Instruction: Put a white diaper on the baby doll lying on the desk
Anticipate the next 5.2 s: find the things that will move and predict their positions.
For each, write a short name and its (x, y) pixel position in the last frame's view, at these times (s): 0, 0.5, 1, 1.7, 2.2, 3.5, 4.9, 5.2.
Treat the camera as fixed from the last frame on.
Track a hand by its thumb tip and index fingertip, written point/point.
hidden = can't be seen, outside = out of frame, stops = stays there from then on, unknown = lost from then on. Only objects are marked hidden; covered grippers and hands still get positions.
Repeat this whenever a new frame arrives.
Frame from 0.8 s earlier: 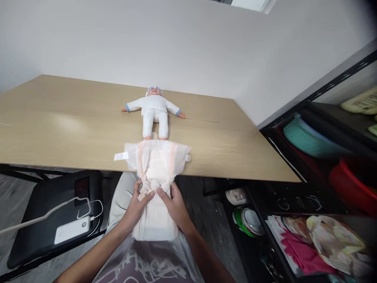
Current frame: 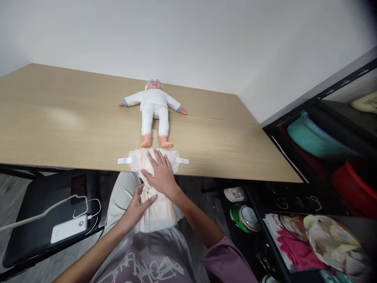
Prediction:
baby doll in white outfit: (155, 105) (155, 105) (156, 105) (162, 92) (165, 90) (153, 106) (155, 105) (155, 115)
white diaper: (156, 187) (151, 172) (152, 168) (152, 153) (153, 131) (153, 130) (155, 111) (155, 123)
left hand: (156, 194)/(149, 185) (138, 145)/(143, 140) (154, 141)/(166, 141) (173, 105)/(175, 96) (172, 99)/(174, 90) (132, 135)/(146, 132) unknown
right hand: (142, 170)/(147, 153) (141, 169)/(147, 152) (141, 170)/(147, 153) (138, 135)/(143, 124) (141, 112)/(143, 111) (173, 136)/(165, 135) (163, 100)/(164, 106) (163, 112)/(163, 116)

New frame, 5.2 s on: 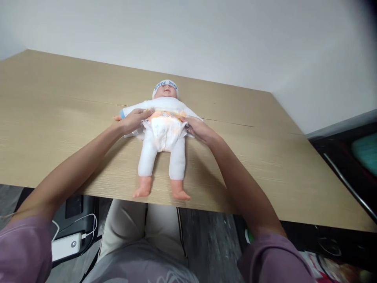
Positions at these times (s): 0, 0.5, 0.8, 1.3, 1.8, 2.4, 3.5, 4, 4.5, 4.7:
white diaper: (165, 130) (165, 131) (165, 132) (165, 135) (165, 134) (164, 136) (161, 136) stops
left hand: (157, 108)/(153, 119) (155, 106)/(144, 120) (153, 100)/(149, 107) (185, 128)/(182, 119) (182, 133)/(182, 118) (180, 132)/(182, 116) (135, 133)/(126, 135) (135, 132)/(127, 134) unknown
right hand: (177, 115)/(176, 120) (190, 129)/(194, 126) (189, 135)/(194, 134) (188, 133)/(195, 139) (189, 119)/(192, 128) (180, 133)/(175, 119) (146, 121)/(142, 111) (150, 119)/(141, 112) (144, 122)/(144, 128) (144, 121)/(145, 127)

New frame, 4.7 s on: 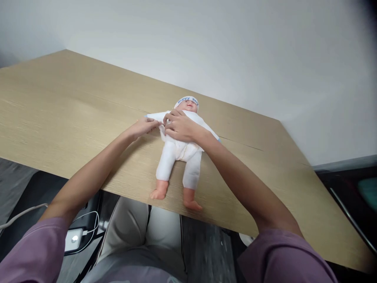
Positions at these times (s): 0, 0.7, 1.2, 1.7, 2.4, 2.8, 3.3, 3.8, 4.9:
white diaper: (181, 147) (181, 144) (181, 143) (185, 141) stops
left hand: (163, 124)/(154, 129) (184, 115)/(174, 128) (179, 123)/(172, 124) (185, 148)/(179, 151) (180, 152)/(169, 152) (180, 151)/(172, 151) (179, 151)/(170, 142) (178, 151)/(174, 150) (183, 143)/(177, 146)
right hand: (167, 129)/(166, 134) (177, 124)/(185, 130) (184, 126)/(188, 128) (193, 157)/(192, 159) (185, 153)/(184, 157) (182, 157)/(184, 156) (184, 154)/(190, 151) (188, 152)/(190, 151) (189, 149)/(187, 153)

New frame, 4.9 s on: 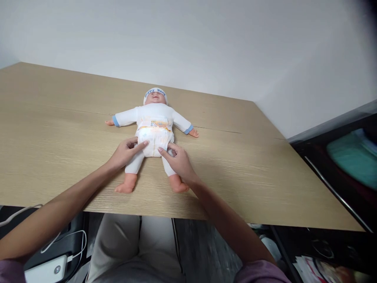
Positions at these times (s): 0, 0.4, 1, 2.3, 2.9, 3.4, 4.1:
baby doll in white outfit: (155, 126) (155, 126) (155, 126) (154, 128) (180, 248) outside outside
white diaper: (155, 139) (154, 139) (155, 139) (155, 138) (198, 244) outside outside
left hand: (150, 143)/(149, 146) (151, 145)/(148, 147) (151, 143)/(150, 146) (135, 121)/(130, 113) (129, 226)/(120, 204) outside outside
right hand: (159, 148)/(160, 152) (158, 148)/(159, 148) (158, 147)/(158, 145) (175, 127)/(180, 119) (202, 176)/(201, 162) (169, 245)/(163, 230) (176, 266)/(174, 259)

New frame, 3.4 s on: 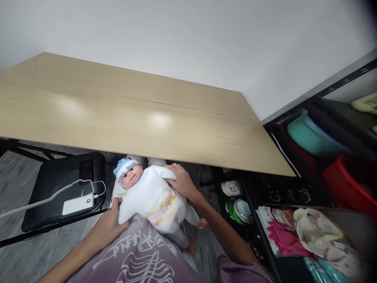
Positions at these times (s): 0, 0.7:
left hand: (128, 217)/(124, 206) (160, 208)/(165, 192)
right hand: (167, 177)/(163, 169) (171, 190)/(170, 191)

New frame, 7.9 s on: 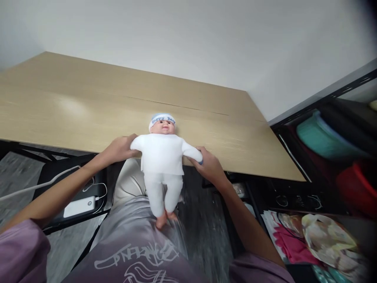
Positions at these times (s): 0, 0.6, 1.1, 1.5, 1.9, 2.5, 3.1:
baby doll in white outfit: (162, 164) (161, 130) (164, 103) (164, 99) (163, 95) stops
white diaper: (163, 167) (163, 167) (163, 167) (163, 167) (163, 167) (166, 181) (178, 233)
left hand: (140, 151)/(137, 142) (143, 121)/(135, 117) (149, 98)/(139, 88) (141, 96)/(136, 90) (143, 101)/(135, 90) (162, 185)/(155, 185) (163, 224)/(163, 204)
right hand: (189, 157)/(193, 152) (183, 127)/(187, 125) (179, 103)/(185, 102) (184, 103)/(188, 98) (183, 116)/(189, 104) (178, 184)/(174, 185) (179, 219)/(181, 202)

